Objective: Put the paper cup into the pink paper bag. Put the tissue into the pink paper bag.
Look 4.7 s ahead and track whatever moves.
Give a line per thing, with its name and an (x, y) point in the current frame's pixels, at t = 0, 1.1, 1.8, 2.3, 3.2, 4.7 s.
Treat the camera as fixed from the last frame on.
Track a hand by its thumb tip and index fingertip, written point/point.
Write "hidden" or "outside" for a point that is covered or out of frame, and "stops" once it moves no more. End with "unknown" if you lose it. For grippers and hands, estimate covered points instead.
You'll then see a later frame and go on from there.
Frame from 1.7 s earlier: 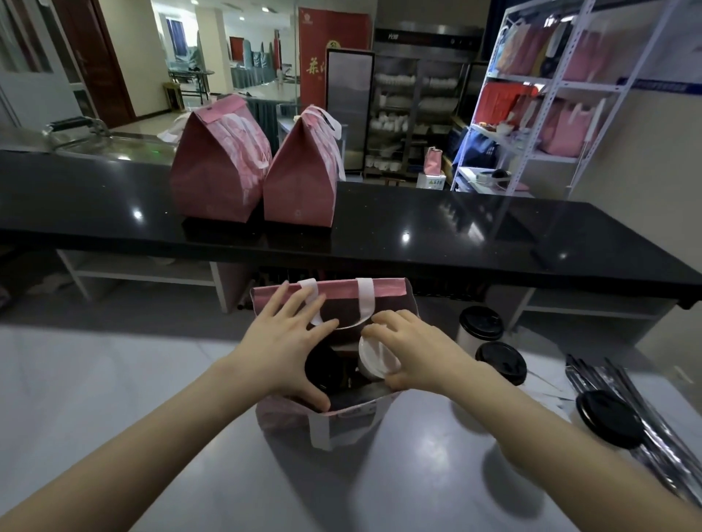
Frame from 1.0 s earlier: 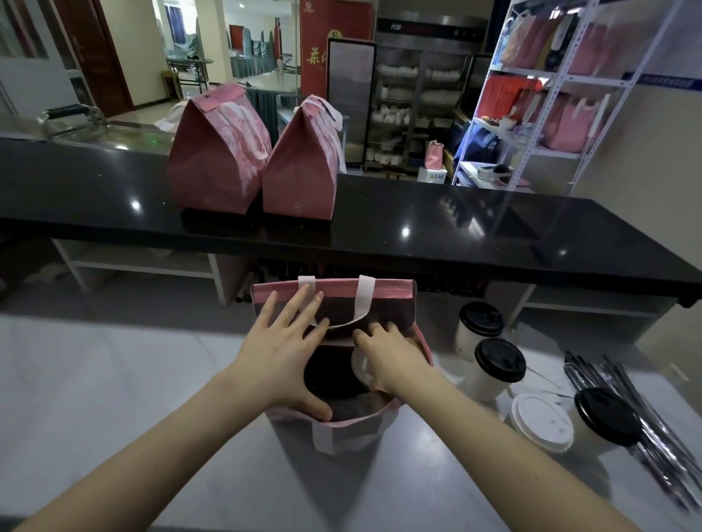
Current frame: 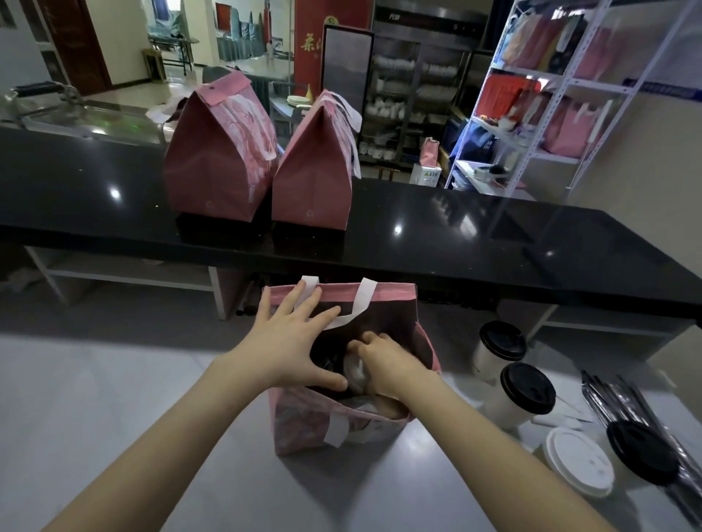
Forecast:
pink paper bag with white handles: (342, 373) (346, 379) (329, 353) (329, 353) (329, 353) (350, 375)
paper cup with white lid: (356, 371) (372, 345) hidden hidden hidden hidden
white folded tissue: (562, 378) (562, 378) (562, 378) (557, 367) (636, 323) (345, 347)
left hand: (347, 380)/(339, 302) (370, 364)/(374, 299) (588, 359)/(583, 350) (553, 357)/(551, 353) (622, 322)/(626, 320) (324, 375)/(327, 284)
right hand: (366, 380)/(347, 341) (435, 349)/(429, 322) (627, 375)/(618, 361) (572, 372)/(567, 353) (642, 333)/(646, 325) (368, 341)/(371, 334)

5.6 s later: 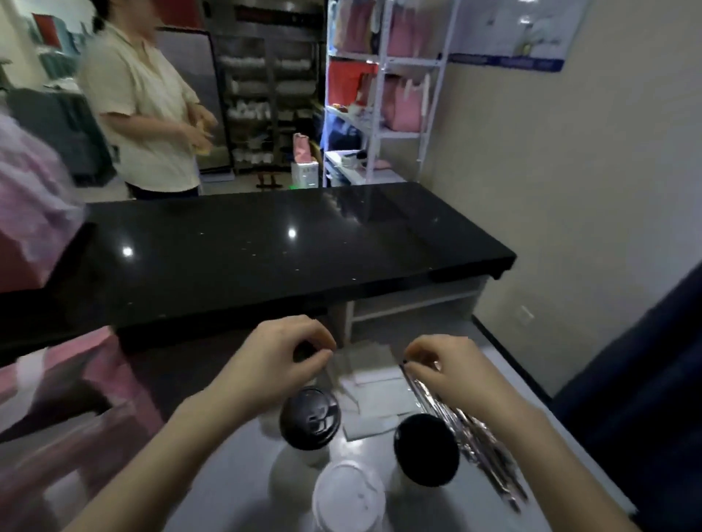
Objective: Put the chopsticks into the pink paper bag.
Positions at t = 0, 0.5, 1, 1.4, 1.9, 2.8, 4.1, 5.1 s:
pink paper bag with white handles: (68, 433) (68, 433) (68, 433) (68, 433) (68, 433) (68, 433) (95, 465) (93, 476)
wrapped dark chopsticks: hidden (467, 396) (469, 397) (464, 384) (427, 350) outside hidden hidden
left hand: (327, 356)/(332, 351) (451, 385)/(455, 374) (455, 384)/(455, 375) (447, 375)/(447, 368) (402, 353)/(414, 337) outside outside outside
right hand: (407, 367)/(405, 362) (467, 420)/(477, 405) (488, 410)/(483, 408) (489, 396)/(488, 399) (453, 367)/(447, 362) outside (67, 356)/(55, 351) (117, 404)/(87, 403)

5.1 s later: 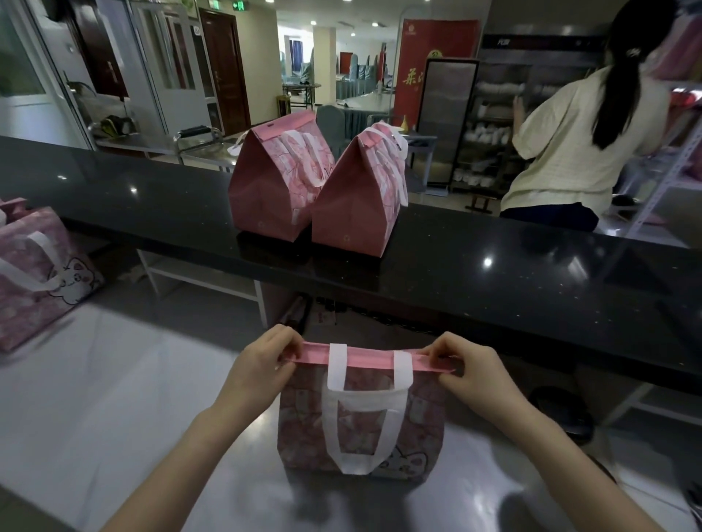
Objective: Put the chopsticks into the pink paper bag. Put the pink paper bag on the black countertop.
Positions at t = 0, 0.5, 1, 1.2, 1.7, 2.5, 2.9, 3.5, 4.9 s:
pink paper bag with white handles: (362, 408) (360, 410) (360, 411) (359, 414) (363, 413) (379, 415) (375, 411) (337, 454) (176, 212)
left hand: (291, 361)/(300, 356) (327, 356)/(330, 338) (328, 338)/(340, 328) (362, 355)/(362, 342) (331, 352)/(331, 336) (282, 378)/(300, 380) (296, 474)/(299, 413) outside (45, 249)/(32, 194)
right hand: (435, 374)/(428, 364) (420, 364)/(414, 349) (420, 342)/(401, 329) (373, 360)/(367, 346) (405, 348)/(399, 345) (442, 394)/(452, 375) (343, 531)/(384, 461) outside (70, 249)/(111, 198)

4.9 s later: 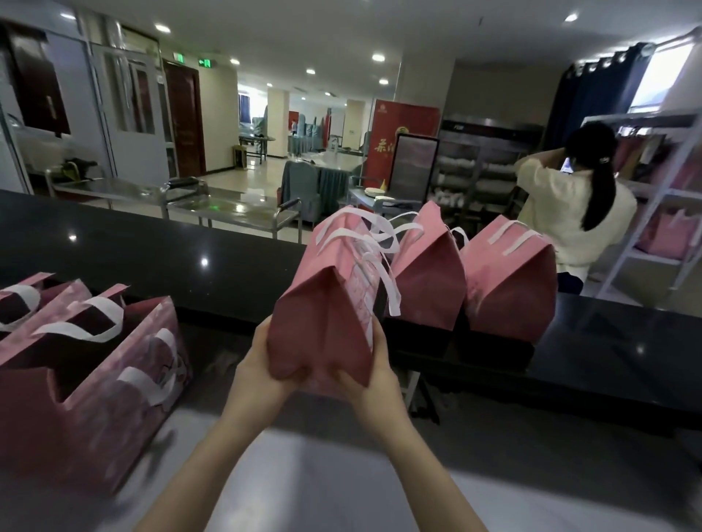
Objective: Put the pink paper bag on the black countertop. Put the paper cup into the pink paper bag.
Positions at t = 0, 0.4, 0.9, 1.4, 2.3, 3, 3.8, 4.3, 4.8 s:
pink paper bag with white handles: (329, 302) (334, 278) (343, 259) stops
pink paper bag with white handles: (101, 389) (101, 389) (101, 389) (101, 389) (127, 391) (288, 427) outside (595, 478) (582, 475)
left hand: (312, 374)/(285, 308) (326, 329)/(304, 283) (324, 298)/(310, 261) (304, 298)/(296, 269) (76, 399)/(66, 395) (226, 432)/(219, 429) outside (664, 478)/(641, 471) (694, 469)/(668, 459)
right hand: (329, 370)/(368, 310) (338, 320)/(371, 275) (343, 294)/(373, 262) (342, 287)/(366, 262) (140, 334)/(125, 332) (321, 412)/(320, 409) outside outside outside

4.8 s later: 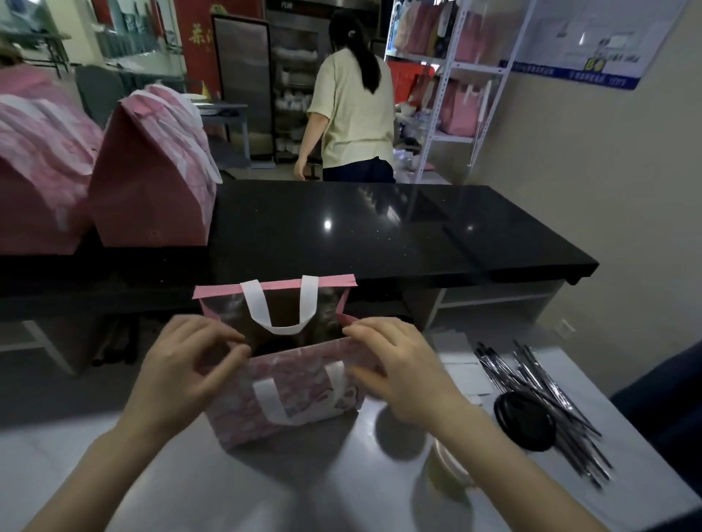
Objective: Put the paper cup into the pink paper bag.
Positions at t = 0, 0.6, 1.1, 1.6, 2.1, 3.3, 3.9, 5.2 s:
pink paper bag with white handles: (283, 364) (282, 365) (304, 381) (299, 385) (301, 389) (284, 372) (297, 383) (319, 384)
paper cup with white lid: (452, 466) (467, 464) (483, 372) (298, 385) (262, 381) (266, 376) (288, 388) (288, 388)
paper cup with black lid: (521, 424) (521, 424) (521, 424) (521, 424) (521, 424) (521, 424) (521, 424) (513, 373)
left hand: (244, 350)/(239, 344) (270, 397)/(259, 314) (308, 438)/(286, 334) (283, 456)/(272, 340) (275, 455)/(249, 337) (254, 410)/(236, 316) (301, 359)/(296, 288) (382, 423)/(339, 328)
right hand: (350, 370)/(348, 332) (461, 485)/(440, 426) (510, 423)/(456, 317) (303, 417)/(277, 352) (258, 410)/(249, 341) (255, 395)/(242, 351) (362, 384)/(361, 370) (522, 403)/(507, 334)

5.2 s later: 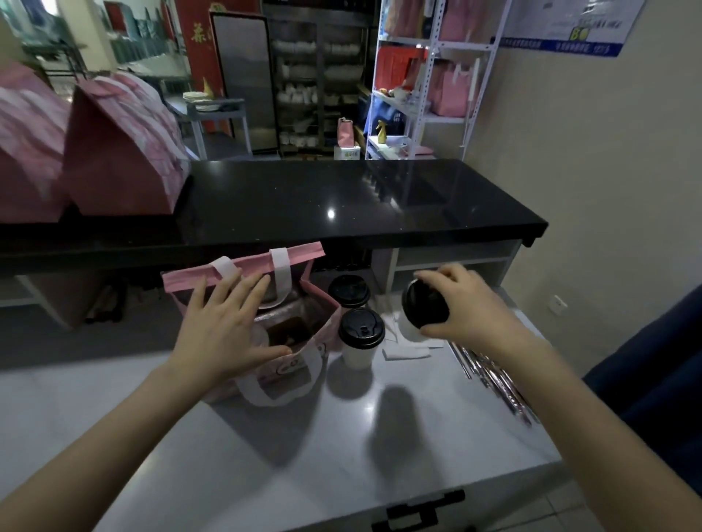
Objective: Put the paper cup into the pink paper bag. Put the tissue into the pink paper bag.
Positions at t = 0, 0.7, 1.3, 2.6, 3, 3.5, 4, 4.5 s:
pink paper bag with white handles: (261, 327) (262, 331) (284, 336) (272, 329) (272, 331) (259, 331) (210, 342) (210, 342)
paper cup with black lid: (423, 309) (272, 329) (279, 341) (247, 322) (228, 298) hidden hidden hidden
left hand: (293, 345)/(265, 271) (280, 352)/(243, 270) (259, 379)/(244, 274) (225, 307)/(219, 257) (212, 317)/(215, 277) (226, 300)/(220, 272) (405, 280)/(403, 270) (402, 300)/(401, 292)
right hand: (424, 332)/(416, 274) (286, 341)/(257, 308) (298, 343)/(269, 303) (234, 323)/(237, 295) (296, 301)/(294, 288) (291, 287)/(278, 272) (431, 299)/(427, 294) (428, 306)/(421, 291)

